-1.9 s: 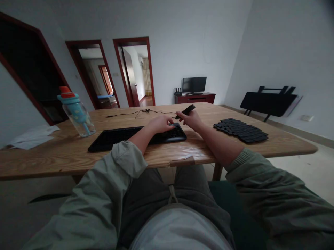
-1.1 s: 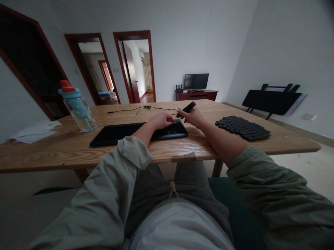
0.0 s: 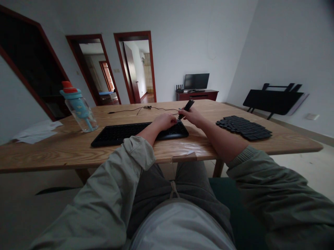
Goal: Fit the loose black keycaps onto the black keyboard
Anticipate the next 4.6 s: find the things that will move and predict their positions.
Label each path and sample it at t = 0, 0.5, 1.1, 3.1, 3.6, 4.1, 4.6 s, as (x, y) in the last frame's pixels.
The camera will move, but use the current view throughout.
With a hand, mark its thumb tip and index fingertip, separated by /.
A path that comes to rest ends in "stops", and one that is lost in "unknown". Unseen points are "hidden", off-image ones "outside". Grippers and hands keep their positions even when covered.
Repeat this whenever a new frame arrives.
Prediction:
black stick-shaped keycap tool: (187, 108) (183, 105) (181, 104) (183, 99) (237, 98) (235, 107) (234, 108)
left hand: (175, 123)/(175, 124) (174, 123)/(174, 125) (164, 118)/(165, 118) (166, 123)/(165, 124) stops
right hand: (179, 111)/(180, 114) (175, 107)/(177, 110) (173, 109)/(176, 111) (175, 106)/(177, 108) (218, 103)/(224, 108) (219, 111)/(225, 116) unknown

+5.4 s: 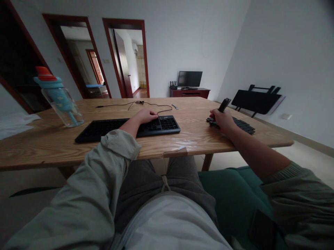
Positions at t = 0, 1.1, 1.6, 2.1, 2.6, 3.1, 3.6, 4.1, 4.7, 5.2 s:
black stick-shaped keycap tool: (222, 107) (224, 106) (225, 106) (232, 106) (240, 106) (233, 103) (209, 118) (211, 121) (213, 121) (218, 119)
right hand: (211, 112)/(211, 115) (212, 114)/(213, 115) (212, 113)/(212, 114) (217, 108)/(216, 113) (223, 106)/(224, 106) (221, 108)/(221, 112) (207, 121)/(208, 121) (210, 127)/(211, 126) (212, 127)/(212, 126) (214, 126)/(216, 125)

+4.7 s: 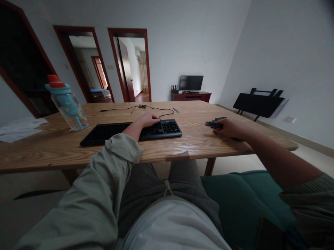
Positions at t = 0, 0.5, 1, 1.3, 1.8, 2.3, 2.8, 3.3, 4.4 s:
black stick-shaped keycap tool: (214, 125) (220, 123) (220, 125) (220, 125) (224, 119) (223, 122) (222, 122) (202, 93) (177, 109)
left hand: (159, 121)/(159, 122) (159, 121)/(159, 122) (159, 121)/(159, 122) (159, 121)/(159, 122) (159, 121)/(159, 122) (159, 121)/(159, 123) (159, 121)/(159, 123) (159, 121)/(159, 122) (166, 124)/(167, 124)
right hand: (214, 131)/(215, 130) (217, 130)/(218, 129) (217, 131)/(220, 131) (218, 131)/(219, 131) (221, 126)/(220, 126) (220, 128)/(221, 129) (220, 128)/(221, 129) (191, 93)/(191, 104) (167, 108)/(171, 118)

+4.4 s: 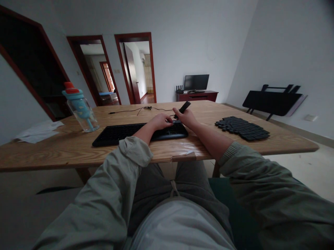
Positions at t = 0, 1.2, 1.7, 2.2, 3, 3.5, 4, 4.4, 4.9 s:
black stick-shaped keycap tool: (183, 109) (183, 109) (177, 104) (179, 105) (172, 104) (184, 101) (196, 97) (226, 101) (228, 119)
right hand: (172, 109)/(176, 118) (174, 114)/(178, 118) (169, 108)/(170, 111) (171, 108)/(173, 110) (168, 108)/(166, 112) unknown

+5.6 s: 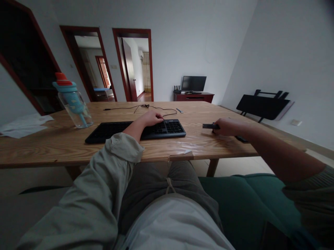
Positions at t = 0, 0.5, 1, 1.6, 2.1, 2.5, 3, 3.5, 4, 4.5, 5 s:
black stick-shaped keycap tool: (211, 126) (211, 127) (213, 125) (215, 126) (211, 113) (173, 95) (179, 104) (181, 105) (178, 107) stops
left hand: (162, 121)/(162, 122) (162, 121)/(163, 121) (162, 120)/(163, 121) (162, 121)/(163, 122) (162, 121)/(163, 122) (162, 115)/(163, 116) (167, 121)/(167, 115) (166, 119)/(167, 115) (167, 122)/(168, 115) stops
right hand: (213, 133)/(215, 133) (212, 134)/(215, 135) (216, 132)/(213, 129) (216, 130)/(217, 132) (206, 118)/(210, 120) (164, 98)/(171, 106) (172, 100)/(173, 111) (172, 103)/(172, 111) (170, 109)/(171, 111) stops

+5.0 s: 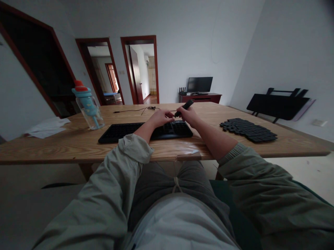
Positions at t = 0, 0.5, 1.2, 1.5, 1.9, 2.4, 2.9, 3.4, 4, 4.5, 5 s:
black stick-shaped keycap tool: (185, 108) (185, 107) (184, 108) (183, 108) (182, 108) (177, 111) (177, 115) (178, 115) (178, 115) (178, 107) (188, 109)
left hand: (174, 120)/(174, 118) (174, 120)/(174, 118) (175, 123)/(176, 116) (175, 122)/(176, 115) (173, 118)/(174, 116) (171, 116)/(170, 113) (169, 116)/(170, 113) (169, 117)/(170, 113) (170, 117)/(170, 114) (173, 116)/(171, 114) (171, 121)/(173, 118)
right hand: (178, 109)/(178, 113) (177, 109)/(179, 112) (176, 110)/(176, 112) (175, 110)/(176, 112) (172, 111)/(175, 111) (177, 109)/(178, 106) (179, 119)/(178, 116) (181, 119)/(180, 116) (181, 120)/(180, 118) (179, 106)/(181, 102) (177, 114)/(180, 117)

